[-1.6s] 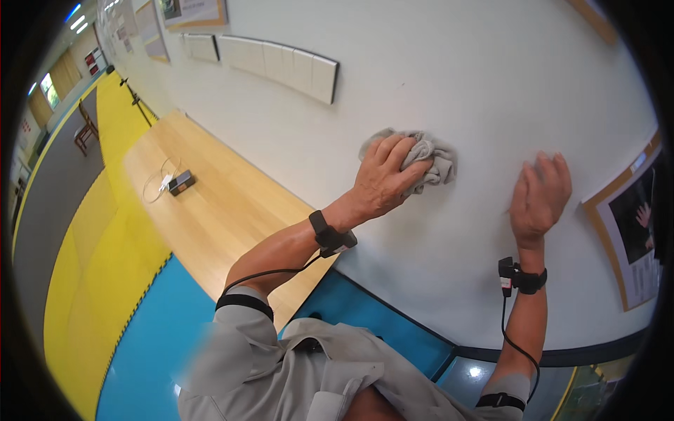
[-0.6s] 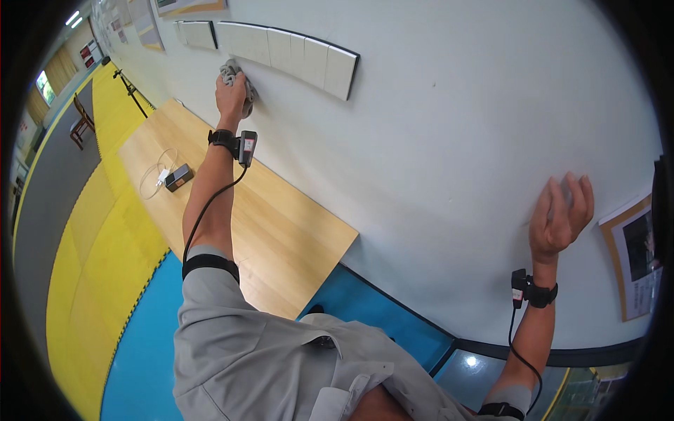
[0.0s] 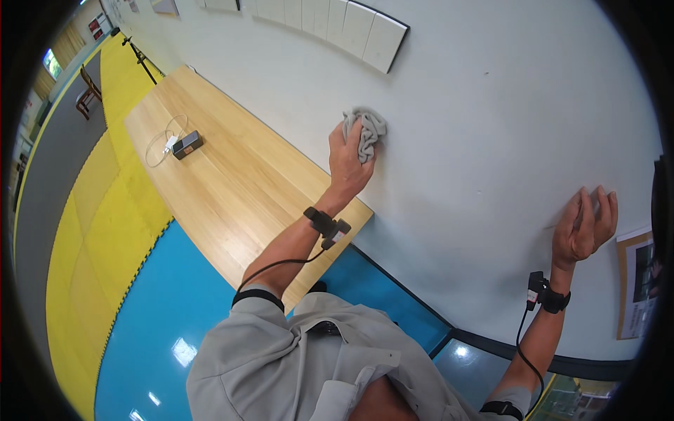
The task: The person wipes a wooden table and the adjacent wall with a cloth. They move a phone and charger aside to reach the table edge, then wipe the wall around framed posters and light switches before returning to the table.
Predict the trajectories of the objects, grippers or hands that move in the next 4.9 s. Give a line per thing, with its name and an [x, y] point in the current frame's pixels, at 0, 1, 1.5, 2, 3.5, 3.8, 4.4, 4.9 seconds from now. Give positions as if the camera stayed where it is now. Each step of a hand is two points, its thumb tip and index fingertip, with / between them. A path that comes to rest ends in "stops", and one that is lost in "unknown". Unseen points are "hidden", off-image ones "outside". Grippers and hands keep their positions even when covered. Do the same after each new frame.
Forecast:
gray cloth: [365, 132] [313, 158] [353, 187] [409, 218] [371, 235] [381, 246] [459, 291] [446, 302]
left hand: [372, 147]/[358, 117] [317, 150]/[305, 150] [358, 181]/[347, 179] [419, 221]/[406, 206] [376, 226]/[373, 220] [383, 243]/[386, 235] [466, 284]/[466, 281] [456, 297]/[451, 294]
right hand: [583, 194]/[585, 187] [582, 200]/[585, 193] [579, 190]/[581, 183] [583, 188]/[584, 185] [385, 378]/[386, 375] [376, 380]/[376, 377] [429, 330]/[445, 325] [449, 307]/[450, 292]

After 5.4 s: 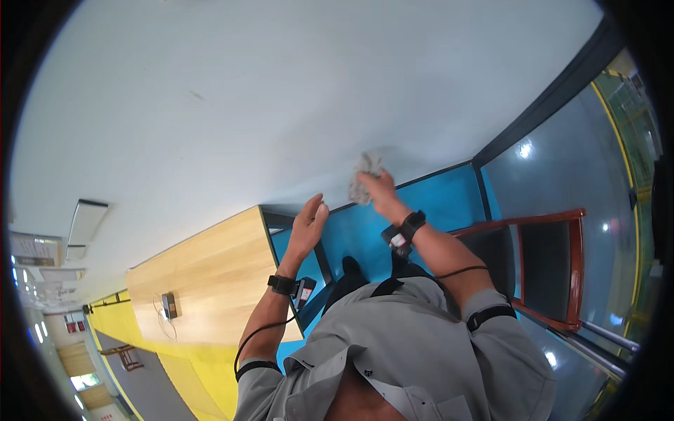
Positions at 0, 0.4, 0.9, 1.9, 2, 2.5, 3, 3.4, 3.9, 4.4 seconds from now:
gray cloth: [365, 177] [370, 163] [301, 201] [423, 68] [354, 62] [169, 175] outside [533, 0] outside outside
left hand: [324, 207]/[320, 196] [288, 279]/[283, 275] [292, 309]/[275, 293] [291, 300]/[278, 288] [292, 302]/[279, 290] [292, 297]/[280, 288] [293, 296]/[281, 287] [292, 294]/[278, 286] [292, 292]/[278, 283] [293, 287]/[276, 278]
right hand: [359, 175]/[359, 170] [359, 160]/[361, 158] [291, 198]/[292, 197] [401, 75]/[421, 60] [332, 84]/[347, 51] [188, 172]/[163, 170] [382, 2]/outside outside outside [503, 8]/outside

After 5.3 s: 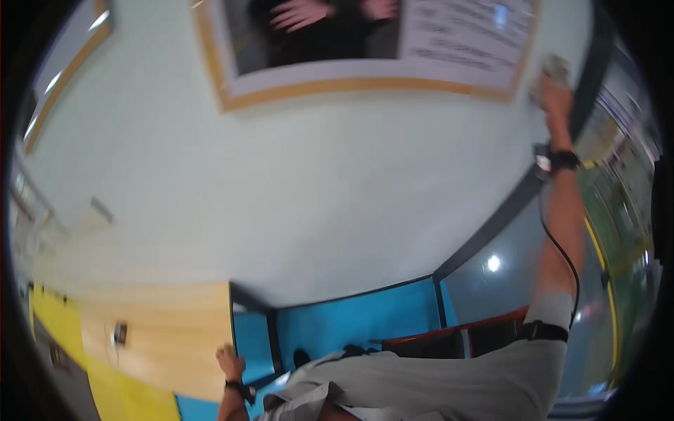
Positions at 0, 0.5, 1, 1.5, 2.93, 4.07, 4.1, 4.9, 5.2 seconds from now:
gray cloth: [551, 77] [512, 191] [407, 227] [301, 238] [208, 320] [215, 359] [214, 358] [224, 361] [220, 354]
left hand: [238, 356]/[229, 346] [251, 351]/[238, 340] [253, 355]/[241, 342] [245, 386]/[231, 374] [270, 403]/[266, 406] [211, 396]/[208, 390] [211, 394]/[208, 388] [220, 373]/[216, 359] [225, 379]/[215, 354]
right hand: [541, 75]/[548, 76] [509, 185]/[509, 186] [398, 220]/[399, 218] [291, 234]/[293, 234] [216, 321]/[205, 316] [219, 365]/[210, 355] [221, 366]/[212, 356] [230, 368]/[226, 359] [224, 365]/[226, 348]

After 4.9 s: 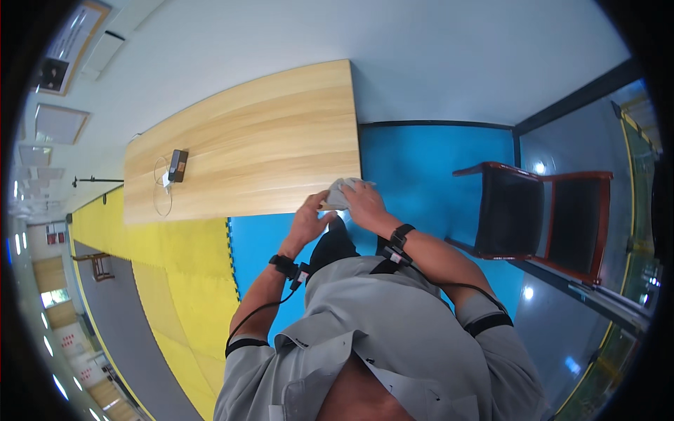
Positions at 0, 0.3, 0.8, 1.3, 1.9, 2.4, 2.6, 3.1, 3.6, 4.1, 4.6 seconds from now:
gray cloth: [341, 193] [336, 181] [287, 156] [233, 111] [315, 150] [255, 125] [271, 109] [325, 137] [276, 132] [311, 130] [287, 147]
left hand: [333, 214]/[326, 192] [348, 222]/[334, 179] [289, 171]/[283, 146] [238, 115]/[227, 101] [313, 164]/[319, 138] [256, 132]/[249, 110] [274, 117]/[268, 96] [324, 149]/[326, 120] [278, 142]/[272, 117] [315, 143]/[310, 117] [291, 161]/[283, 135]
right hand: [351, 202]/[344, 189] [338, 200]/[342, 172] [345, 202]/[347, 189] [365, 297]/[365, 295] [357, 265]/[362, 265] [369, 252]/[372, 247] [373, 262]/[375, 258] [381, 275]/[382, 273] [384, 291]/[386, 292] [405, 297]/[405, 299] [438, 285]/[437, 279]

